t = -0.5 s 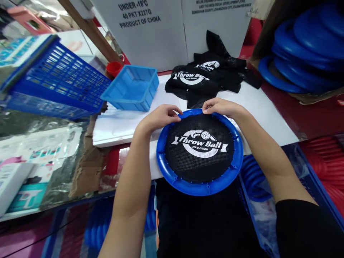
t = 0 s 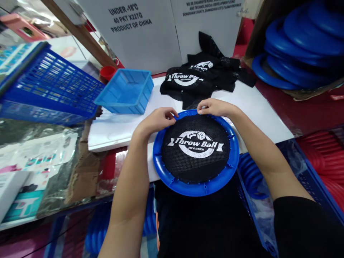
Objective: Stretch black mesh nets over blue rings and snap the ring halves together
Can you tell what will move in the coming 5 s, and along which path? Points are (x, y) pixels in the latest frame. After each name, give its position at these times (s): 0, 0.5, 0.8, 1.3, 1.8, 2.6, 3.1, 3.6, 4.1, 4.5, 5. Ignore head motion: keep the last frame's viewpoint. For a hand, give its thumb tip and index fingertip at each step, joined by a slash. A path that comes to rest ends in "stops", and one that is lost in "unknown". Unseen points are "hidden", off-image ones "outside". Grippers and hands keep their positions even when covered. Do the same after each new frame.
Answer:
blue ring half with black mesh net: (196, 152) (197, 152) (198, 151) (199, 151) (200, 151) (196, 148) (190, 151) (198, 150) (194, 150) (198, 144) (193, 144)
plain blue ring half: hidden hidden hidden hidden hidden hidden hidden hidden (321, 42) (266, 31) (196, 124)
left hand: (174, 122)/(178, 119) (185, 118)/(188, 119) (183, 114)/(186, 115) (184, 112)/(189, 108) (184, 112)/(190, 116) (176, 110)/(182, 104) (180, 118)/(179, 115) (178, 118)/(186, 116) (186, 113)/(189, 117) (177, 112)/(186, 109) (195, 201)/(191, 184)
right hand: (198, 113)/(198, 115) (193, 113)/(189, 113) (190, 115)/(188, 118) (192, 111)/(190, 114) (195, 112)/(193, 116) unknown

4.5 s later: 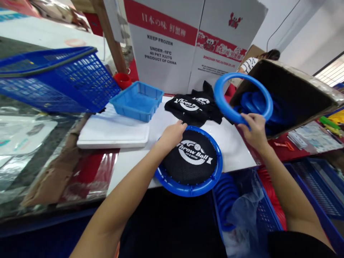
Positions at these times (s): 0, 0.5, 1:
blue ring half with black mesh net: (189, 160) (188, 158) (190, 148)
plain blue ring half: (243, 100) (194, 142) (203, 129)
left hand: (179, 129)/(185, 129) (183, 213)/(179, 198) (208, 177)/(189, 161)
right hand: (239, 123)/(240, 114) (202, 172)/(193, 160) (236, 165)/(231, 149)

